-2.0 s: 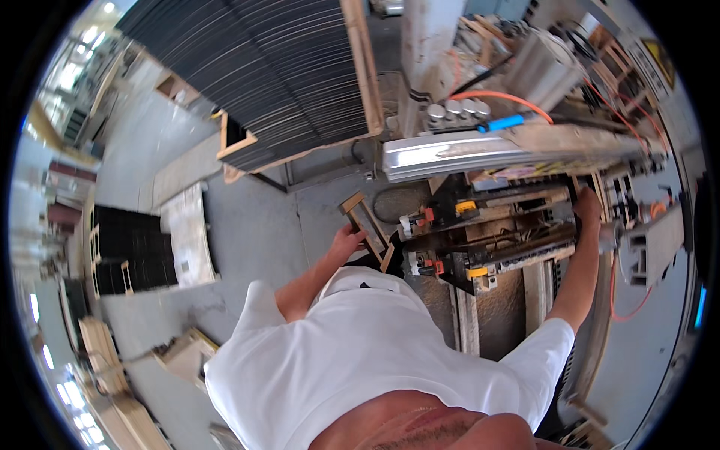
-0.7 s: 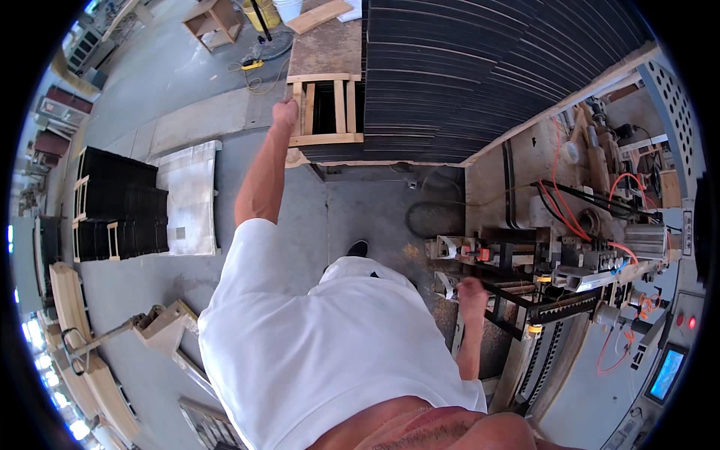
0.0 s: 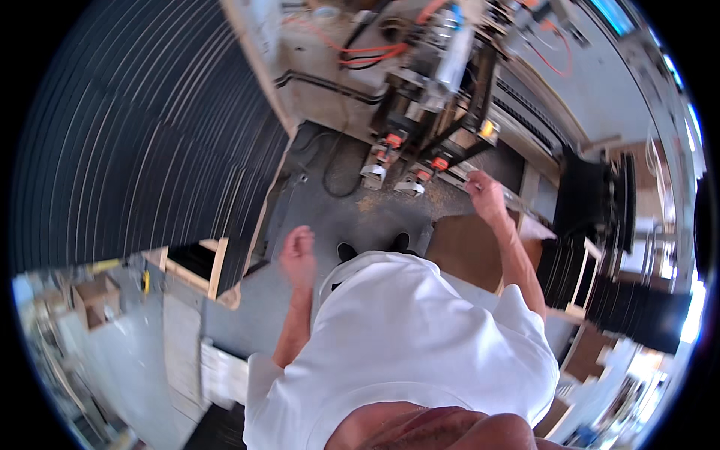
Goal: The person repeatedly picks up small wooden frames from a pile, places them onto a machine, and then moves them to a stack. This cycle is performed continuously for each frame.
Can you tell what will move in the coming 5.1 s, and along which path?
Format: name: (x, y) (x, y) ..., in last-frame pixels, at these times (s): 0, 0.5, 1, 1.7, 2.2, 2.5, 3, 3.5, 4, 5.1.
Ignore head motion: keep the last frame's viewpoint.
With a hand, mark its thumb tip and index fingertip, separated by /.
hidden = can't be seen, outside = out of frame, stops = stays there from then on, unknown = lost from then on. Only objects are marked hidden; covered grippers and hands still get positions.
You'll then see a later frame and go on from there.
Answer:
small wooden frame: hidden (498, 33) (498, 33) (484, 29) (489, 56) (493, 60) (491, 105) (437, 140) (411, 155) (409, 179)
small wooden frame: (585, 278) (590, 275) (611, 262) (595, 196) (544, 81) (505, 63) (487, 49) (486, 31) (480, 26) (473, 22)
left hand: (303, 233)/(306, 229) (406, 177)/(408, 174) (471, 117)/(469, 116) (467, 27)/(464, 39) (470, 69)/(469, 72) (473, 82)/(474, 78) (451, 124)/(449, 118) (401, 170)/(400, 164) (380, 179)/(382, 176) (392, 190)/(388, 190)
right hand: (470, 187)/(471, 179) (572, 279)/(577, 279) (592, 277)/(596, 273) (579, 230)/(584, 223) (537, 112)/(538, 104) (494, 88)/(495, 81) (476, 62)/(476, 59) (478, 47)/(477, 41) (477, 34)/(475, 33) (467, 29)/(466, 26)

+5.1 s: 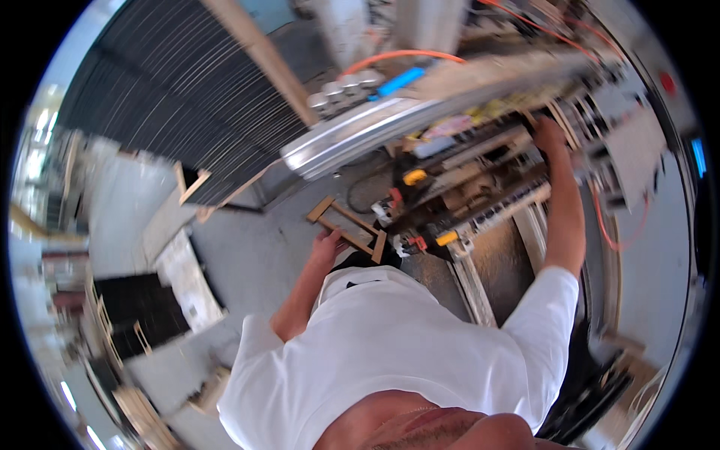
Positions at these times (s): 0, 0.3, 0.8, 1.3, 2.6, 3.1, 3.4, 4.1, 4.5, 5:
small wooden frame: (348, 229) (327, 224) (224, 223) (193, 173) (185, 177) stops
small wooden frame: (551, 126) (552, 125) (555, 129) hidden hidden (546, 142) (546, 142) (549, 138) (517, 165) (498, 170)
small wooden frame: (435, 448) (435, 448) (435, 448) (435, 448) (435, 448) (435, 448) (437, 447) (499, 393) (537, 214) (518, 166)
left hand: (338, 229)/(341, 227) (323, 226)/(323, 223) (206, 231)/(213, 227) (171, 178)/(178, 178) (211, 188)/(203, 178) (370, 236)/(376, 227) (473, 199)/(478, 194) (542, 137)/(538, 140) (496, 178)/(498, 179) (483, 177)/(486, 177)
right hand: (538, 129)/(540, 126) (538, 136)/(542, 128) (541, 122)/(547, 118) (366, 215)/(367, 212) (387, 292)/(393, 286) (426, 433)/(437, 439) (414, 442)/(423, 446) (456, 409)/(467, 410) (519, 251)/(524, 245) (506, 195)/(512, 189)

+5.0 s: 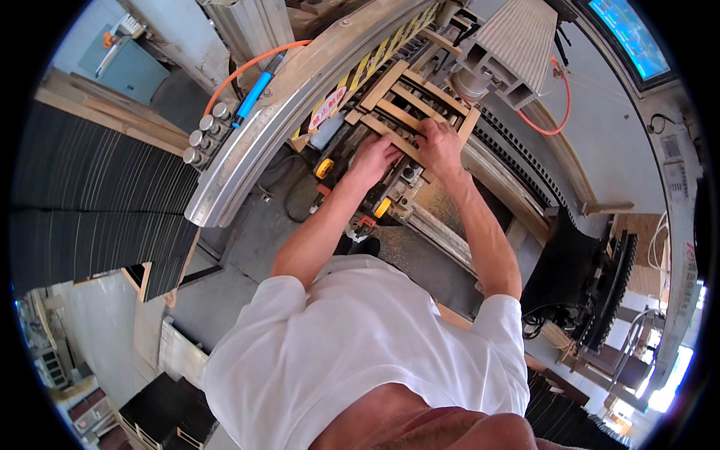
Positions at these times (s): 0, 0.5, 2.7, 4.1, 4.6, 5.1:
small wooden frame: (399, 121) (342, 206) (242, 268) (125, 273) (131, 275) (131, 275)
small wooden frame: (419, 107) (422, 84) (440, 57) hidden hidden hidden
left hand: (390, 134)/(394, 132) (317, 224)/(324, 212) (245, 272)/(244, 268) (150, 292)/(141, 285) (159, 295)/(151, 292) (219, 319)/(216, 322)
right hand: (420, 139)/(423, 131) (420, 114)/(418, 103) (436, 67)/(435, 59) (339, 262)/(339, 262) (342, 277)/(342, 277) (408, 311)/(418, 301)

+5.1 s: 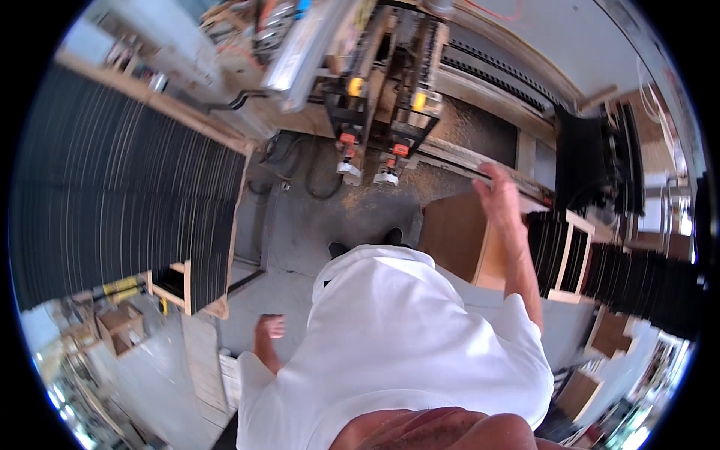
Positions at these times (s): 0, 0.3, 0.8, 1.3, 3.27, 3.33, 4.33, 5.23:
small wooden frame: hidden outside outside (410, 7) (329, 160) (326, 162) (346, 173) (240, 288)
small wooden frame: (574, 256) (574, 256) (585, 248) (570, 161) outside stops
left hand: (280, 313)/(279, 318) (334, 229)/(330, 232) (398, 47)/(396, 49) (396, 8)/(395, 12) (315, 183)/(318, 180) (313, 185)/(316, 182) (339, 183)/(339, 184) (241, 306)/(237, 302)
right hand: (478, 184)/(483, 169) (558, 234)/(570, 229) (570, 255)/(575, 254) (555, 185)/(561, 179) (402, 7)/(398, 4) (403, 5)/(400, 4) (398, 4)/outside outside

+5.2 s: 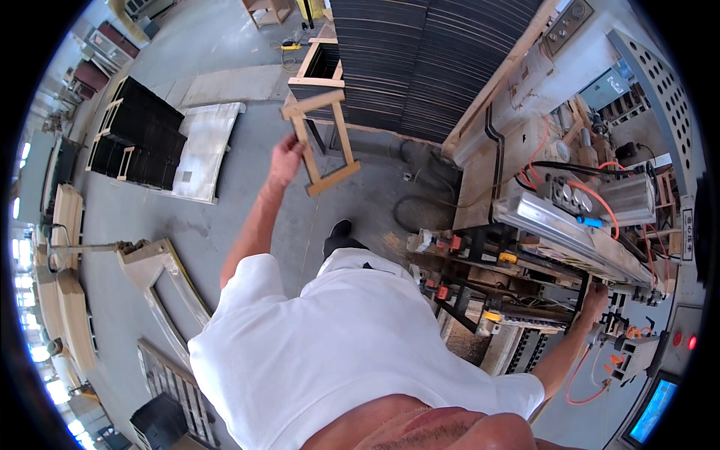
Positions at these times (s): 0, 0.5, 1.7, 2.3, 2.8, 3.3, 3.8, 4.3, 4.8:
small wooden frame: (321, 142) (306, 68) (319, 66) stops
small wooden frame: (592, 297) hidden hidden (586, 296) (586, 296) (580, 295) (555, 297) (537, 294) (473, 270)
small wooden frame: outside outside outside outside outside (452, 444) (564, 324) (565, 306) (585, 297)
left hand: (302, 141)/(306, 136) (281, 59)/(285, 61) (332, 93)/(333, 73) (441, 272)/(446, 267) (557, 297)/(553, 293) (579, 288)/(573, 285) (534, 300)/(538, 300) (527, 288)/(529, 288) (447, 252)/(452, 251)
right hand: (593, 284)/(597, 285) (455, 252)/(456, 248) (398, 301)/(400, 301) (356, 446)/outside outside (425, 437)/(434, 441) (540, 330)/(546, 328) (547, 305)/(555, 304) (563, 299)/(570, 296)

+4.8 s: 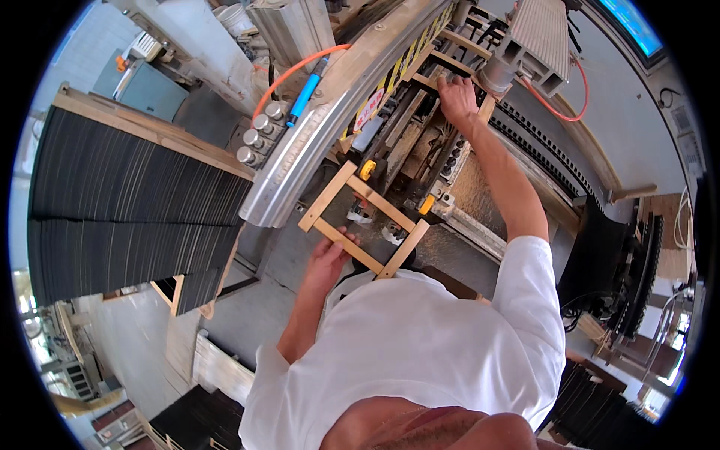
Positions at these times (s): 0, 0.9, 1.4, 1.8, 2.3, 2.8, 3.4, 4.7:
small wooden frame: (363, 220) (340, 224) (344, 240) (321, 246) (225, 315) (158, 304) (142, 303) (172, 313)
small wooden frame: (452, 70) (462, 55) (455, 57) (459, 53) (456, 51) hidden hidden hidden
left hand: (339, 241)/(344, 230) (324, 236)/(328, 233) (337, 240)/(339, 237) (321, 248)/(319, 246) (218, 320)/(220, 312) (156, 310)/(160, 305) (172, 291)/(160, 288) (360, 256)/(360, 243)
right hand: (449, 97)/(447, 88) (456, 69)/(453, 64) (454, 65)/(451, 61) (456, 64)/(453, 60) (449, 61)/(450, 55) (364, 169)/(363, 165) (355, 255)/(356, 251) (500, 379)/(507, 381)

